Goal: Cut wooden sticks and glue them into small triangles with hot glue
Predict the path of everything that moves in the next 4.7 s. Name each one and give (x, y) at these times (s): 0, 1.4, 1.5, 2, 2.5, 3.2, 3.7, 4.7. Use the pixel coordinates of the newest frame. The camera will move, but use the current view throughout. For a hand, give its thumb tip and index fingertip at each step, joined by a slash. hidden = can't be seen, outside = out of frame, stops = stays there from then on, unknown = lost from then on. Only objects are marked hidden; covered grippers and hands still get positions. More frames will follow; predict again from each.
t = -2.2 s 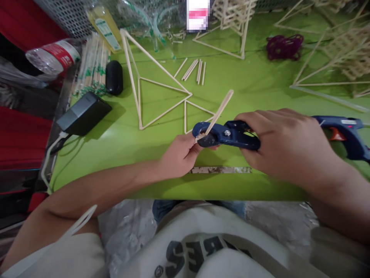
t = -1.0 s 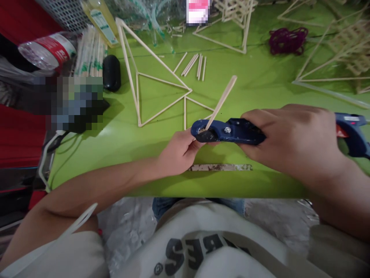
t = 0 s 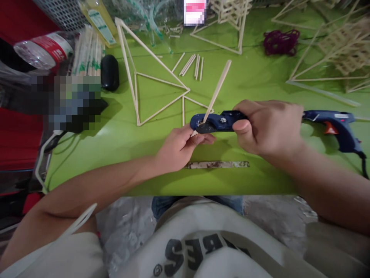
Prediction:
blue cutting pliers: (230, 121) (212, 119) (215, 114) (252, 73) (248, 80) (251, 83) stops
bundle of wooden sticks: (203, 124) (172, 113) (177, 120) (176, 121) (186, 128) (180, 125) (181, 125) (175, 120)
short wooden stick: hidden (187, 82) (194, 86) (190, 102) (206, 118) (200, 114) (200, 114) (214, 107)
left hand: (207, 136)/(213, 139) (195, 107)/(195, 113) (198, 111)/(198, 115) (199, 114)/(198, 124) (209, 130)/(207, 138) (204, 124)/(200, 135) (204, 125)/(201, 135) (191, 115)/(200, 126)
right hand: (230, 122)/(237, 122) (215, 115)/(217, 118) (221, 116)/(217, 112) (239, 79)/(259, 82) (234, 90)/(238, 82) (254, 121)/(245, 115) (252, 120)/(250, 116) (203, 121)/(204, 125)

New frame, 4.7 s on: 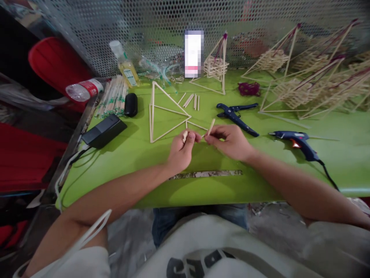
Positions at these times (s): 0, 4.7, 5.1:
bundle of wooden sticks: (185, 137) (188, 137) (196, 141)
short wooden stick: (211, 128) (204, 100) (204, 100)
left hand: (197, 133)/(202, 141) (198, 139)/(206, 136) (204, 144)/(205, 144)
right hand: (205, 138)/(205, 141) (205, 176)/(210, 173) (203, 151)/(204, 154)

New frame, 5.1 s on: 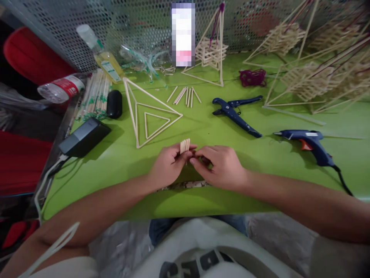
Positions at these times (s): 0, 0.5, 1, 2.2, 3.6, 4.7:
bundle of wooden sticks: (185, 148) (193, 154) (205, 163) (196, 154) hidden hidden
short wooden stick: hidden hidden (179, 128) (195, 115) stops
short wooden stick: hidden hidden hidden hidden (182, 146) (196, 161)
left hand: (194, 151)/(196, 150) (202, 164)/(198, 168) (181, 135)/(185, 129) (199, 151)/(197, 143) (187, 141)/(187, 139) (195, 162)/(197, 166)
right hand: (193, 160)/(196, 162) (190, 156)/(191, 163) (198, 154)/(206, 157) (192, 142)/(199, 147) (210, 122)/(213, 134) (206, 108)/(209, 123)

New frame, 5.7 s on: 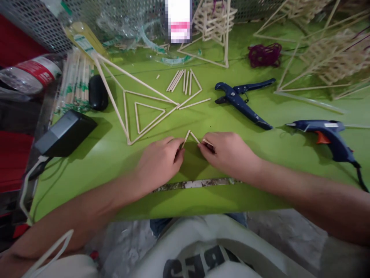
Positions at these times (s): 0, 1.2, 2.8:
left hand: (180, 149)/(184, 143) (166, 163)/(169, 159) (181, 164)/(178, 159)
right hand: (201, 144)/(211, 151) (186, 167)/(187, 169) (216, 160)/(216, 164)

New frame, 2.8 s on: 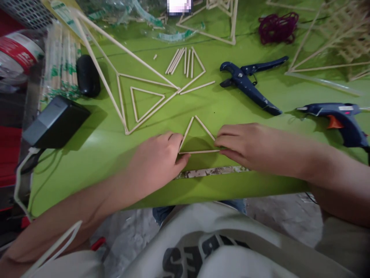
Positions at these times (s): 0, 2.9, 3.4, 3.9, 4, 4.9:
left hand: (184, 153)/(180, 148) (177, 143)/(182, 140) (175, 139)/(183, 134) (174, 130)/(185, 121) (175, 129)/(187, 121) (178, 128)/(190, 123)

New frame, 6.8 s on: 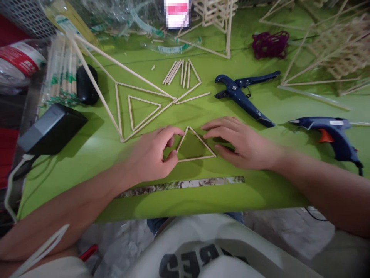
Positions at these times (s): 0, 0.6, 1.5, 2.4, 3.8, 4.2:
short wooden stick: (181, 143) (181, 142) (177, 138) (176, 127) stops
short wooden stick: (202, 141) (202, 141) (195, 143) (196, 127) stops
short wooden stick: (195, 159) (195, 159) (193, 159) (188, 144) stops
left hand: (175, 149)/(184, 138) (188, 165)/(189, 154) (177, 163)/(174, 164) (173, 143)/(172, 145) (176, 148)/(181, 132) (176, 149)/(180, 131)
right hand: (217, 147)/(202, 141) (317, 182)/(295, 162) (208, 161)/(206, 159) (203, 149)/(195, 140) (206, 143)/(199, 142) (206, 142)/(199, 142)

